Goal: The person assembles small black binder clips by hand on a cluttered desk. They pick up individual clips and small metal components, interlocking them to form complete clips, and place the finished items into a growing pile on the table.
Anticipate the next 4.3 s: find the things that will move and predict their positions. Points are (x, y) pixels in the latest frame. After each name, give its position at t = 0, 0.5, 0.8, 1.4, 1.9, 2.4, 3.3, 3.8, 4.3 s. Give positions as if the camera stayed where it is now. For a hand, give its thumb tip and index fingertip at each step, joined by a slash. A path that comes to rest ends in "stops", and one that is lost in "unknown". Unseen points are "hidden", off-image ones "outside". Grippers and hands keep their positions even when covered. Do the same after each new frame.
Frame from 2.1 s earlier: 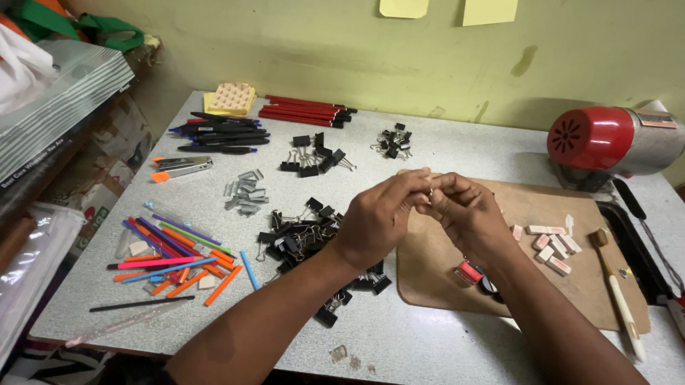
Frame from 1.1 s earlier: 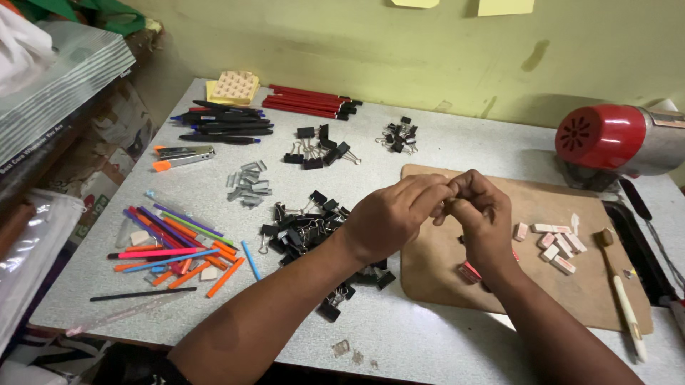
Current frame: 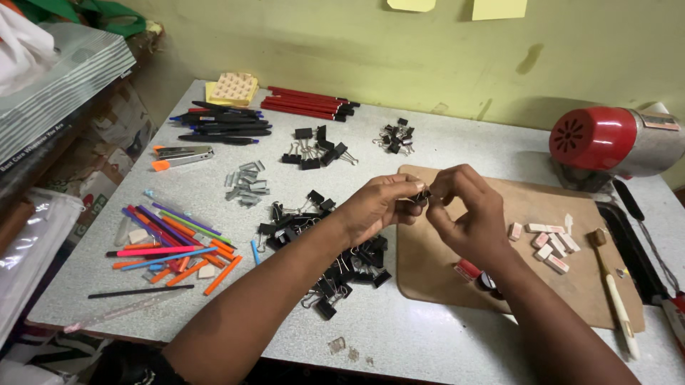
small black binder clip: (422, 197) (427, 197) (430, 198) (409, 190) (416, 196) (409, 195) hidden hidden hidden
left hand: (417, 184)/(423, 192) (420, 188)/(421, 196) (420, 189)/(423, 200) (404, 187)/(396, 183) (416, 195)/(408, 179) (408, 194)/(402, 191) (383, 156)/(387, 156) (400, 118)/(401, 114) (422, 213)/(435, 203)
right hand: (434, 201)/(439, 195) (434, 195)/(424, 185) (440, 192)/(433, 188) (417, 203)/(414, 189) (419, 201)/(424, 194) (416, 207)/(422, 192) (470, 251)/(473, 236) (465, 247)/(466, 235) (431, 207)/(433, 195)

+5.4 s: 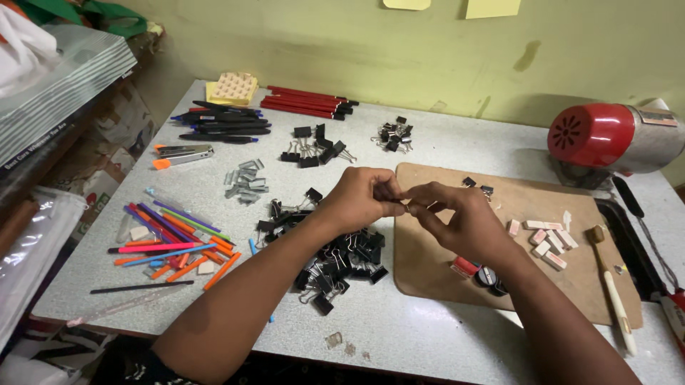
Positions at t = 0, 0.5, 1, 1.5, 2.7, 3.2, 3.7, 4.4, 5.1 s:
small black binder clip: (469, 183) (469, 183) (469, 183) (469, 183) (469, 183) (469, 183) (469, 183) (447, 186) (419, 190)
left hand: (402, 211)/(399, 201) (407, 207)/(405, 199) (410, 206)/(413, 191) (406, 197)/(408, 184) (404, 196)/(402, 171) (400, 198)/(409, 183) (396, 136)/(399, 133) (400, 195)/(400, 184) (415, 196)/(416, 183)
right hand: (416, 212)/(408, 198) (417, 220)/(410, 210) (427, 198)/(422, 195) (432, 196)/(419, 190) (418, 192)/(417, 180) (427, 192)/(423, 185) (489, 189)/(480, 185) (446, 206)/(442, 202) (423, 190)/(421, 188)

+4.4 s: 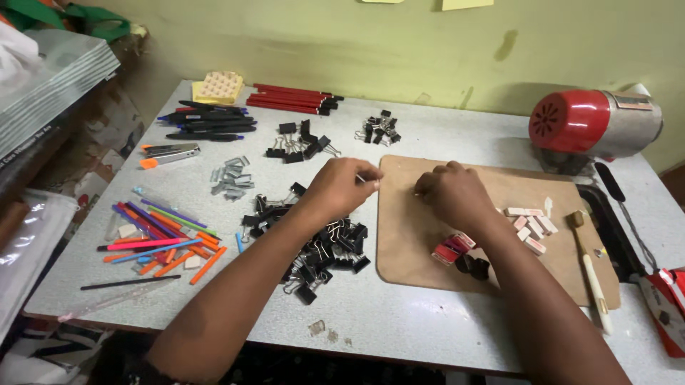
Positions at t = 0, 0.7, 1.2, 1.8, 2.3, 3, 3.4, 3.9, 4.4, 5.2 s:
small black binder clip: (421, 175) (395, 179) (389, 179) (388, 183) (391, 183) (398, 184) (396, 177) (392, 171) (390, 178) (396, 195)
left hand: (378, 185)/(378, 174) (389, 184)/(391, 172) (384, 182)/(390, 172) (383, 183)/(389, 170) (383, 183)/(391, 171) (384, 184)/(388, 177) (384, 188)/(389, 178) (389, 180)/(385, 152) (378, 177)/(392, 144) (395, 199)/(404, 166)
right hand: (425, 195)/(421, 192) (400, 179)/(398, 177) (404, 177)/(397, 168) (398, 179)/(393, 172) (398, 180)/(397, 172) (407, 171)/(407, 172) (406, 172)/(405, 173) (403, 171)/(407, 166) (412, 169)/(407, 173) (404, 189)/(404, 186)

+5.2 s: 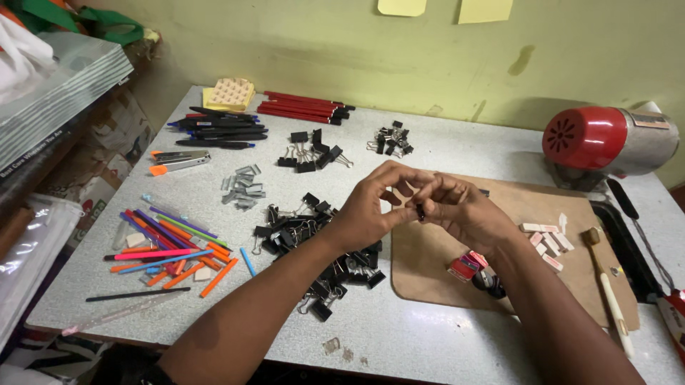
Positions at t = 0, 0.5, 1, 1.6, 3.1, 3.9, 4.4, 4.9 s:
small black binder clip: (421, 211) (419, 202) (416, 188) (413, 191) hidden hidden hidden hidden
left hand: (420, 215)/(431, 182) (419, 203)/(424, 183) (415, 197)/(405, 201) (416, 198)/(412, 185) (380, 177)/(386, 175) (413, 212)/(420, 198) (408, 206)/(406, 185) (406, 206)/(410, 188)
right hand: (426, 205)/(426, 201) (427, 199)/(428, 196) (426, 185)/(429, 187) (421, 188)/(421, 189) (474, 204)/(470, 194) (417, 207)/(422, 193) (424, 194)/(419, 186) (425, 197)/(421, 187)

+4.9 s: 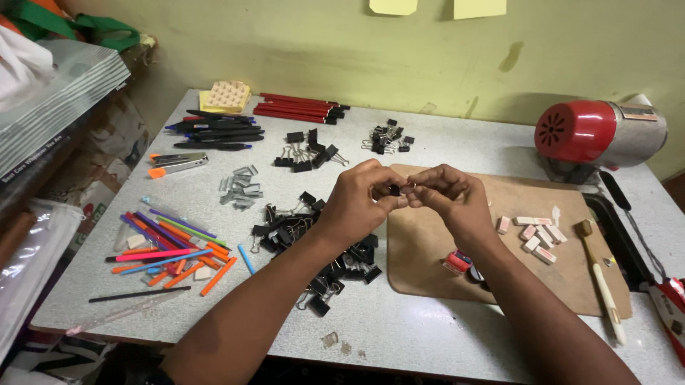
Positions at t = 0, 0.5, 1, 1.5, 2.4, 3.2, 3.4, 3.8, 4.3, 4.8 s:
small black binder clip: (395, 189) (405, 194) (413, 191) (408, 189) (405, 214) (406, 188) (407, 193) (397, 192) (387, 191) (378, 184)
left hand: (399, 200)/(403, 182) (413, 204)/(412, 193) (413, 198)/(408, 189) (404, 183)/(407, 161) (403, 207)/(412, 188) (402, 179)/(400, 166) (406, 193)/(406, 183) (396, 189)/(381, 180) (394, 195)/(386, 188) (377, 191)/(379, 182)
right hand: (418, 190)/(414, 182) (420, 196)/(423, 187) (422, 192)/(423, 183) (419, 193)/(420, 188) (408, 217)/(400, 203) (413, 192)/(410, 187) (413, 193)/(413, 189) (404, 198)/(404, 194) (397, 205)/(400, 203) (469, 203)/(466, 191)

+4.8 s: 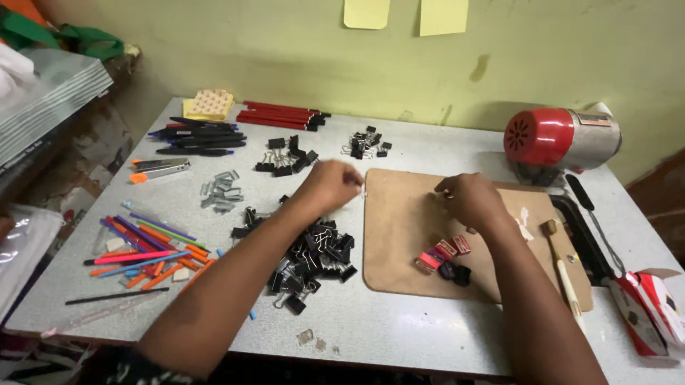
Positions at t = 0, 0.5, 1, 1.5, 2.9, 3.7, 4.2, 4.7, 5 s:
small black binder clip: (359, 184) (389, 143) hidden hidden hidden hidden hidden hidden hidden
small black binder clip: (446, 194) (425, 195) (397, 196) (375, 187) (367, 182) (369, 199) (373, 198) (369, 190) (368, 183)
left hand: (358, 190)/(360, 182) (390, 145)/(391, 133) (387, 204)/(395, 189) (370, 189)/(365, 177) (378, 196)/(374, 183) (373, 196)/(382, 194) (378, 198)/(373, 162) (377, 188)/(386, 176) (376, 192)/(365, 189)
right hand: (445, 201)/(443, 191) (444, 209)/(441, 206) (394, 198)/(393, 187) (387, 195)/(376, 185) (381, 197)/(388, 189) (387, 202)/(386, 202) (387, 204)/(393, 202) (385, 196)/(389, 196) (388, 189)/(389, 187)

